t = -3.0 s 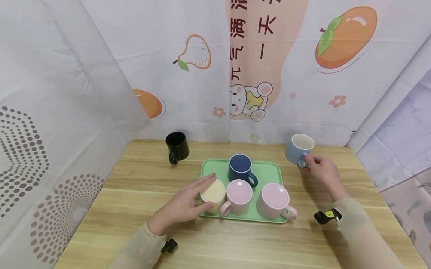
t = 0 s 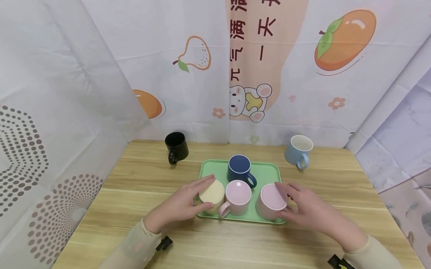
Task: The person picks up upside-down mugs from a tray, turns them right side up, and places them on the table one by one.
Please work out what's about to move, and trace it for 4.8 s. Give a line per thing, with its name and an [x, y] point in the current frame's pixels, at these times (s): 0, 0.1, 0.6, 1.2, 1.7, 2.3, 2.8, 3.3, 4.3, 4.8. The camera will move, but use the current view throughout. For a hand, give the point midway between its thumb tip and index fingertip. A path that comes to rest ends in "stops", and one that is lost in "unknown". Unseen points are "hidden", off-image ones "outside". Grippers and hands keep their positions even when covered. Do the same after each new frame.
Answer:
pink mug: [271, 201] [271, 201] [271, 201] [273, 201] [273, 192] [285, 168] [284, 160] [275, 154] [280, 144] [271, 144]
right hand: [275, 202] [279, 203] [283, 214] [292, 213] [289, 185] [308, 159] [304, 156] [284, 161] [266, 165] [261, 165]

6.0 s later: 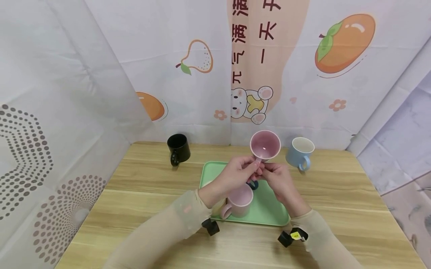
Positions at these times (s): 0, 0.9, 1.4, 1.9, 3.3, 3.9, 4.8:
pink mug: [265, 147] [240, 126] [212, 126] [208, 140] [206, 147] stops
left hand: [262, 168] [230, 143] [203, 139] [200, 149] [199, 158] [195, 157] [198, 192]
right hand: [256, 167] [239, 190] [238, 197] stops

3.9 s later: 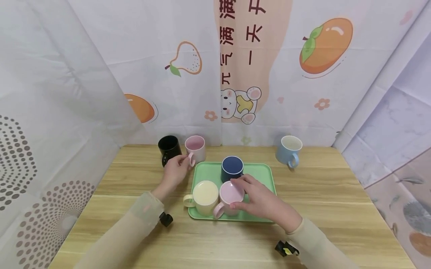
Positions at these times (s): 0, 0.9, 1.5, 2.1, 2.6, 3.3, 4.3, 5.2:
pale yellow mug: [205, 197] [205, 197] [205, 197] [208, 197] [207, 193] [203, 183] [195, 156] [195, 149]
left hand: [186, 158] [190, 193] [191, 195] [187, 201] [185, 186] [183, 169] [195, 168] [202, 166]

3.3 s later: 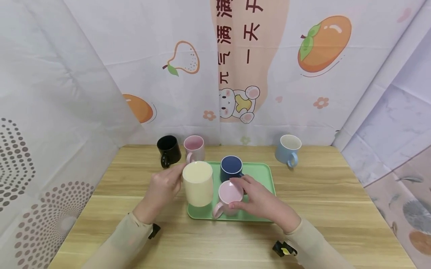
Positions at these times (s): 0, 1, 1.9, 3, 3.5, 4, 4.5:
pale yellow mug: [198, 183] [195, 156] [195, 150] [211, 145] [211, 146] [216, 143] [225, 135]
left hand: [182, 169] [194, 168] [201, 166] [217, 160] [219, 162] [221, 162] [220, 176]
right hand: [228, 195] [228, 194] [228, 192] [211, 164] [212, 166] [217, 161] [228, 152]

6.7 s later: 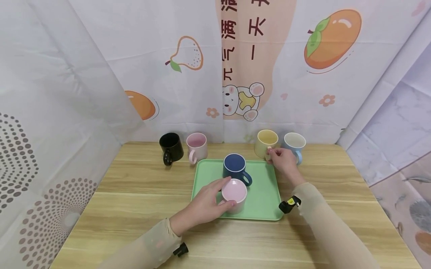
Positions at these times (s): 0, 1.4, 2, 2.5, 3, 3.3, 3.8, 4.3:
navy blue mug: [234, 167] [234, 167] [234, 167] [235, 166] [236, 166] [237, 166] [246, 162] [251, 150]
right hand: [268, 152] [254, 165] [247, 178] [249, 178] [249, 177] [251, 176] [262, 167] [270, 151]

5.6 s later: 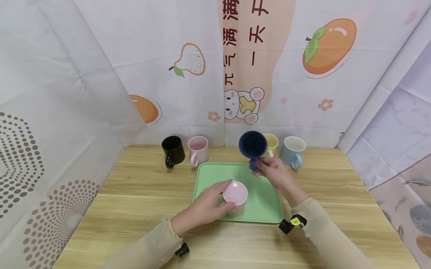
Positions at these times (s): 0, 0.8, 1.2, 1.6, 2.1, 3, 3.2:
navy blue mug: [253, 146] [247, 147] [243, 148] [241, 149] [241, 139] [226, 135] [227, 139]
left hand: [233, 194] [236, 171] [242, 168] [245, 168] [239, 159] [224, 151] [222, 152]
right hand: [253, 164] [243, 168] [242, 167] [241, 169] [238, 162] [232, 193] [232, 195]

